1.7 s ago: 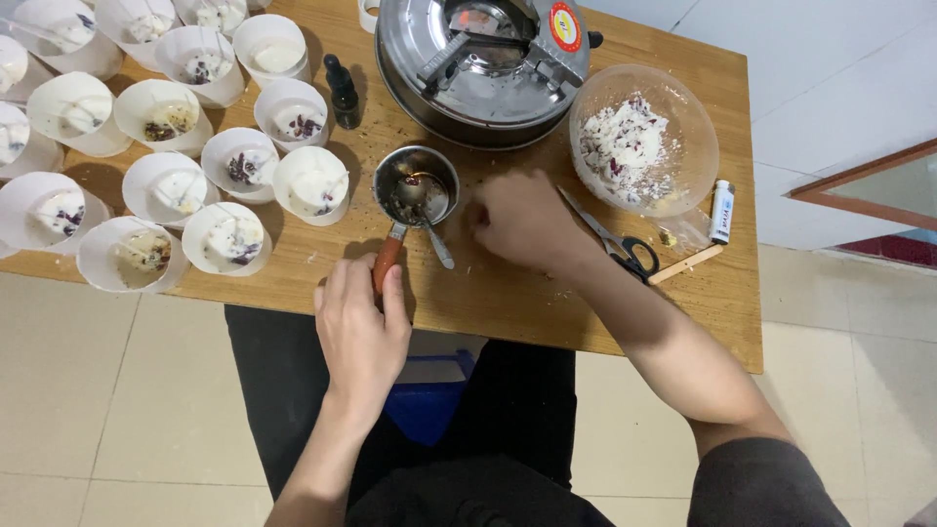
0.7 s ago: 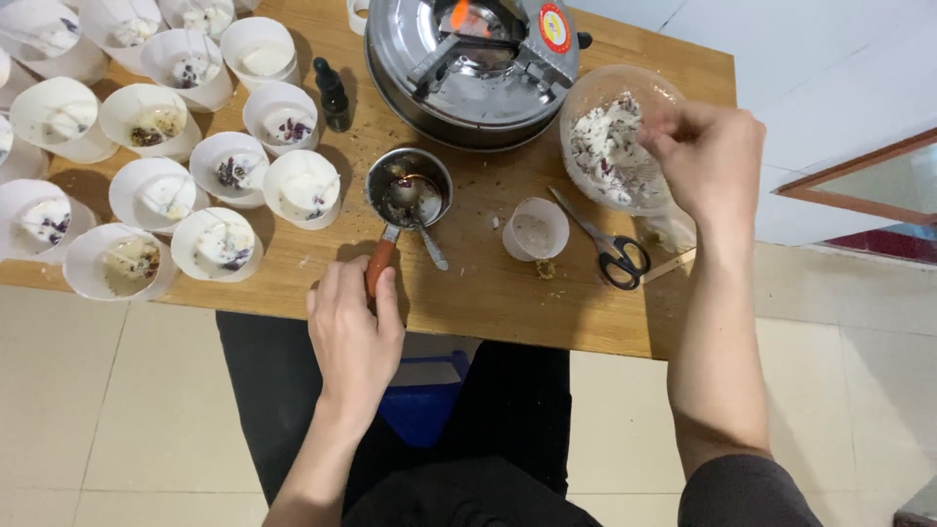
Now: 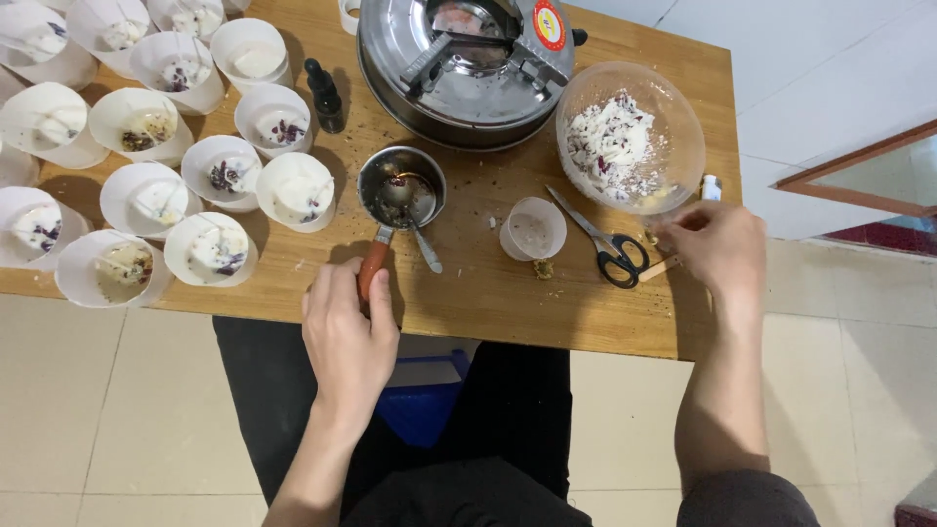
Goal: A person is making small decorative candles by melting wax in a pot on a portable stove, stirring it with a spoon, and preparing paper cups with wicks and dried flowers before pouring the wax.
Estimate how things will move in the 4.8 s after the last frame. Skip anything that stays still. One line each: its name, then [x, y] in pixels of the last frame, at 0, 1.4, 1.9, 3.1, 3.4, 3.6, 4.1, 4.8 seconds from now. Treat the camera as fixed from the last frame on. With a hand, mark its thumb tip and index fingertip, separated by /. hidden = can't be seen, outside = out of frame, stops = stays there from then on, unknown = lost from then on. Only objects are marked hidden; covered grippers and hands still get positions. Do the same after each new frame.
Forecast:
left hand: [382, 272]/[370, 269] [383, 274]/[365, 264] [259, 220]/[216, 193] outside outside outside outside outside
right hand: [653, 236]/[662, 229] [537, 225]/[561, 166] [604, 111]/[601, 169] [611, 156]/[586, 186] [610, 156]/[588, 188] stops

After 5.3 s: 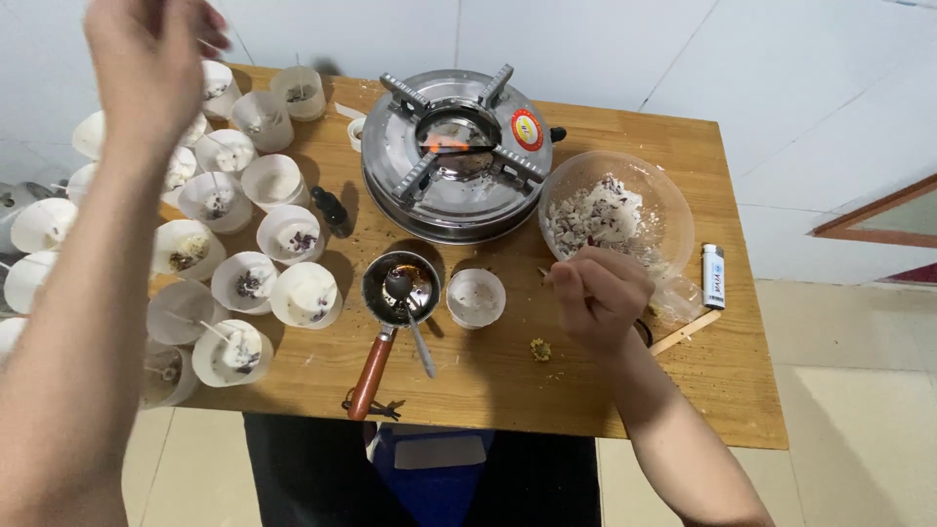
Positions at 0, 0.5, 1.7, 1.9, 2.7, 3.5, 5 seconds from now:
white candle wick: hidden [495, 323] [485, 340] [494, 339] [492, 281] [476, 284] [479, 293]
left hand: outside/[213, 31] [473, 338]/[486, 323] [476, 307]/[493, 288] [471, 306]/[494, 292] [557, 436]/[553, 419] [506, 367]/[466, 328] [507, 365]/[471, 326]
right hand: [562, 266]/[552, 288] [497, 353]/[492, 311] [485, 336]/[491, 313] [482, 316]/[479, 311] [479, 286]/[483, 281] [473, 300]/[471, 297] [489, 301]/[480, 294]

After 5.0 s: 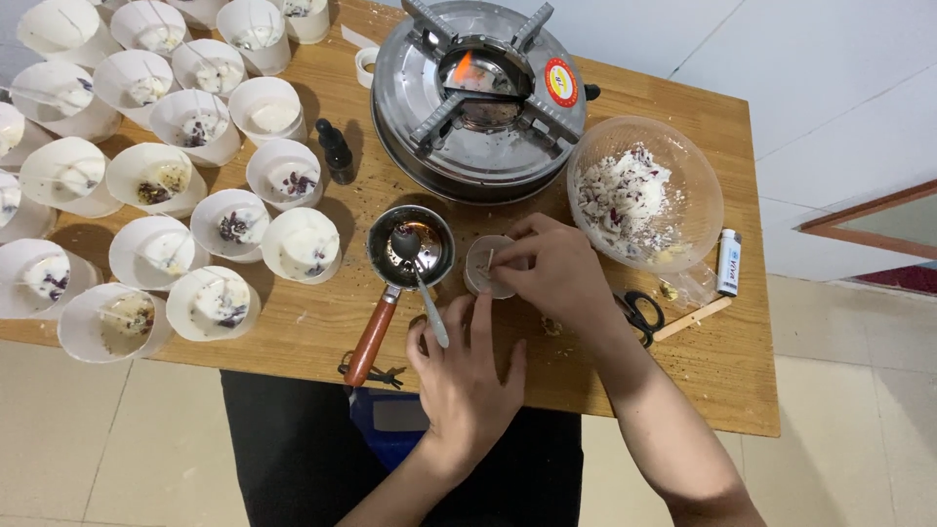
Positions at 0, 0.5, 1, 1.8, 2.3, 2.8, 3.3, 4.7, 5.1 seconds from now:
small steel pot with wooden handle: [410, 247] [410, 247] [410, 247] [410, 247] [410, 247] [410, 247] [410, 247] [416, 246] [444, 249]
metal spoon: [425, 294] [425, 294] [425, 294] [425, 294] [425, 294] [425, 294] [425, 294] [425, 294] [468, 286]
white candle wick: [490, 259] [491, 263] [482, 283] [504, 258] [504, 260] [502, 264] [501, 264] [512, 273] [512, 273]
left hand: [517, 338]/[485, 295] [518, 339]/[484, 294] [518, 341]/[486, 292] [518, 338]/[486, 295] [517, 338]/[485, 292] [519, 341]/[486, 293] [519, 338]/[487, 293] [375, 338]/[374, 341] [407, 351]/[401, 333]
right hand: [502, 269]/[491, 260] [499, 272]/[490, 262] [488, 278]/[479, 266] [499, 269]/[490, 262] [505, 271]/[493, 261] [505, 277]/[494, 265] [506, 273]/[492, 265] [493, 329]/[456, 331] [482, 321]/[473, 332]

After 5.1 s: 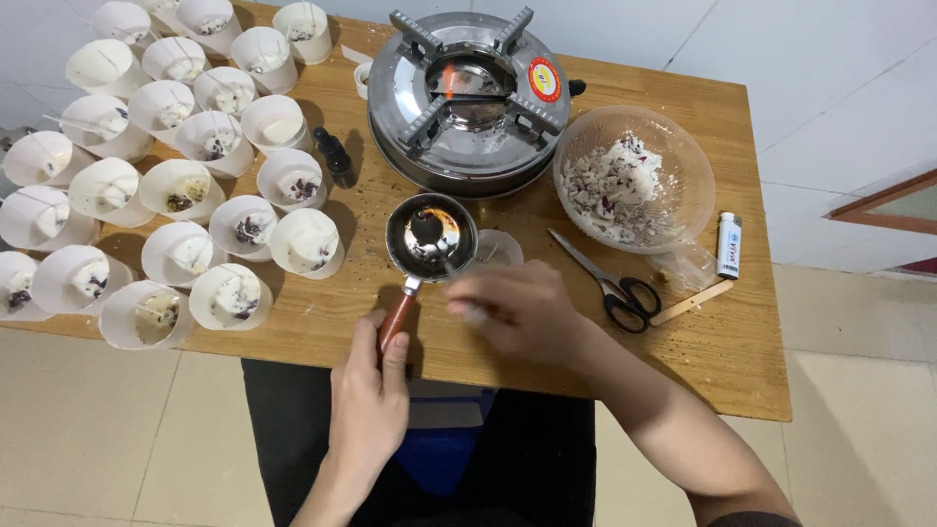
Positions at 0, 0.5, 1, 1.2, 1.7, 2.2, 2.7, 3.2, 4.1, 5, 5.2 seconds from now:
small steel pot with wooden handle: [430, 239] [442, 231] [443, 224] [444, 220] [446, 215] [455, 207] [461, 206] [465, 207] [468, 209] [481, 215] [478, 214]
metal spoon: [449, 269] [470, 248] [495, 212] [498, 212] [501, 214] [510, 212] [514, 213] [523, 212] [530, 219] [534, 225] [527, 229]
left hand: [399, 335]/[397, 321] [403, 331]/[400, 317] [393, 322]/[391, 305] [392, 319]/[390, 301] [394, 315]/[389, 293] [402, 310]/[396, 286] [407, 307]/[400, 286] [407, 309]/[400, 287] [410, 314]/[401, 289] [410, 306]/[409, 286] [409, 305]/[406, 286]
right hand: [459, 299]/[453, 311] [507, 265]/[490, 265] [549, 231]/[534, 228] [547, 231]/[532, 228] [552, 231]/[537, 229] [561, 232]/[544, 229] [567, 230]/[550, 231] [579, 232]/[560, 235] [592, 239]/[569, 241] [586, 232]/[560, 240] [578, 239]/[551, 243]

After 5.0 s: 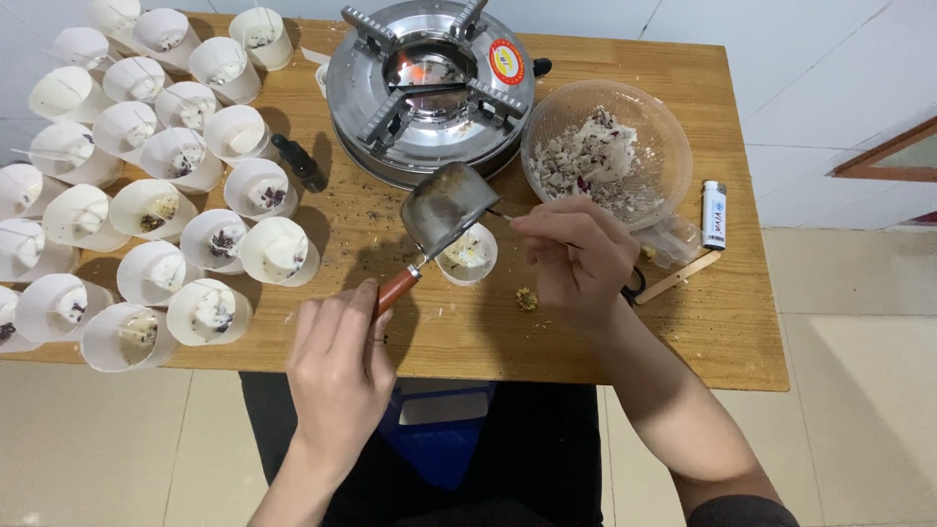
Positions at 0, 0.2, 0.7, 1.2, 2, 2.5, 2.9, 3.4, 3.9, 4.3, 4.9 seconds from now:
metal spoon: [495, 214] [489, 218] [484, 227] [494, 240] [492, 246] [499, 226] [490, 244] [492, 243] [488, 255] [473, 260] [486, 251]
right hand: [545, 217]/[518, 227] [541, 224]/[510, 231] [532, 229]/[511, 244] [542, 243]/[524, 251] [522, 260]/[512, 263] [536, 245]/[523, 244] [524, 263]/[510, 261] [524, 259]/[513, 264] [518, 260]/[505, 280] [507, 256]/[492, 273] [508, 266]/[504, 263]

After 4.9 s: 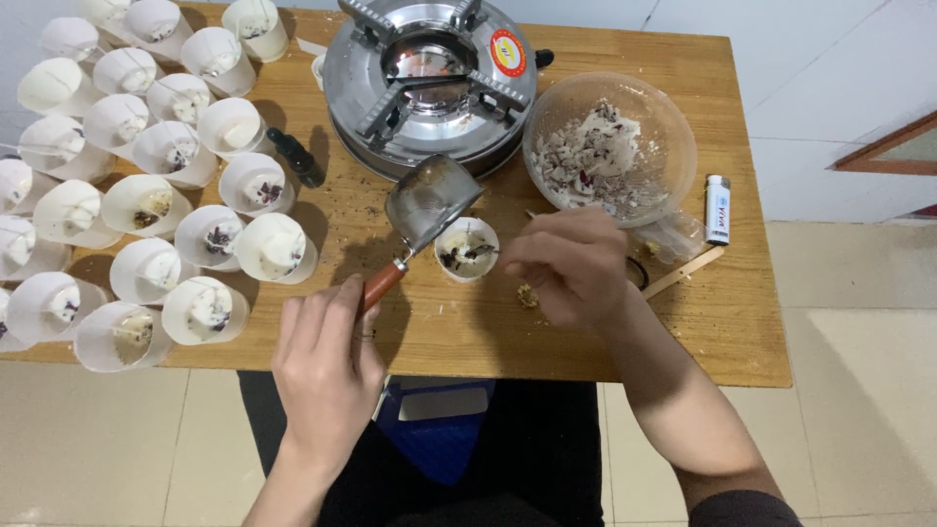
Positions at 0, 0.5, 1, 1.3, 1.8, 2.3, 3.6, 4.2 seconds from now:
small steel pot with wooden handle: [433, 202] [430, 206] [426, 213] [406, 238] [354, 234] [357, 214] [333, 204] [333, 204]
metal spoon: [488, 250] [474, 214] [459, 217] [438, 267] [366, 207] stops
dried yellow flower: [527, 294] [527, 294] [527, 294] [527, 294] [527, 294] [527, 294] hidden [505, 162]
left hand: [365, 302]/[359, 282] [378, 313]/[370, 295] [373, 321]/[366, 295] [355, 336]/[362, 324] [327, 333]/[329, 322] [352, 305]/[342, 293] [532, 308]/[539, 308] [498, 171]/[501, 168]
right hand: [509, 265]/[506, 262] [524, 234]/[510, 229] [501, 227]/[487, 227] [466, 345]/[451, 281] [669, 227]/[590, 221] [652, 219]/[582, 220] [625, 203]/[583, 242] [569, 192]/[554, 188]

